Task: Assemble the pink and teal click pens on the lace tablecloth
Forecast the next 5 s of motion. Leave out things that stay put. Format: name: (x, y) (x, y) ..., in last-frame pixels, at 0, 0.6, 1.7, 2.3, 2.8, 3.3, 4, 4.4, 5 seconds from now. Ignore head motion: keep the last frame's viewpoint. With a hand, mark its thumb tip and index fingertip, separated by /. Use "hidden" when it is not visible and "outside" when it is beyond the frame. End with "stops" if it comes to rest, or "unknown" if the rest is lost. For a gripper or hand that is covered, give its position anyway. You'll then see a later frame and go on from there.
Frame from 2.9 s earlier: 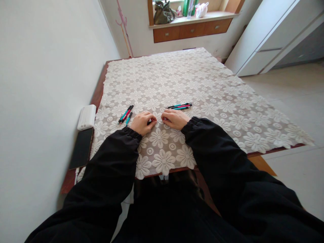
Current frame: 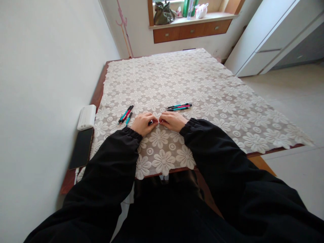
pink click pen barrel: (161, 122) (161, 121) (161, 120) (161, 120) (166, 114) stops
left hand: (157, 123)/(157, 123) (158, 123)/(157, 123) (156, 121)/(157, 120) (156, 121)/(157, 120) (155, 119)/(158, 118) (151, 117)/(154, 115) (150, 116)/(153, 115) stops
right hand: (161, 122)/(160, 123) (160, 122)/(160, 123) (162, 121)/(159, 121) (160, 120)/(159, 121) (167, 108)/(163, 111) (167, 113)/(164, 110) (166, 115)/(164, 115) (167, 115)/(162, 114) (159, 132)/(154, 120)

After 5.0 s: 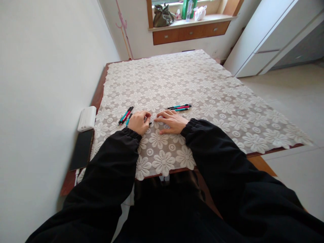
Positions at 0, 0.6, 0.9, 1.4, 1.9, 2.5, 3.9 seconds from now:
pink click pen barrel: (165, 117) (165, 119) (170, 118) (165, 118) (161, 121) (159, 122) (163, 122)
left hand: (149, 118)/(151, 117) (149, 118)/(150, 117) (149, 118)/(151, 117) (152, 118)/(153, 117) (158, 122)/(158, 122) (158, 124)/(158, 124) (153, 118)/(153, 119)
right hand: (159, 133)/(153, 121) (164, 118)/(161, 120) (165, 120)/(166, 118) (162, 119)/(162, 119) (160, 121)/(158, 122) (160, 121)/(157, 124) (161, 121)/(159, 122)

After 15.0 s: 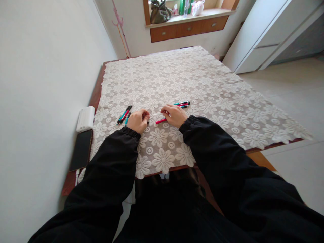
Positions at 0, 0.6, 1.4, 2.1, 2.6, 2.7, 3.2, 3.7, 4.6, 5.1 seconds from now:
left hand: (148, 117)/(148, 116) (148, 117)/(148, 116) (148, 116)/(148, 116) (148, 116)/(149, 115) (148, 116)/(149, 115) (148, 116)/(149, 115) (148, 117)/(150, 115) (149, 116)/(151, 115) (151, 118)/(155, 117) (153, 119)/(158, 117)
right hand: (164, 113)/(161, 114) (165, 113)/(161, 114) (164, 113)/(161, 113) (164, 113)/(162, 112) (163, 113)/(162, 113) (163, 113)/(161, 113) (162, 114)/(163, 115) (162, 114)/(160, 113) (161, 117)/(159, 115) (160, 119)/(160, 117)

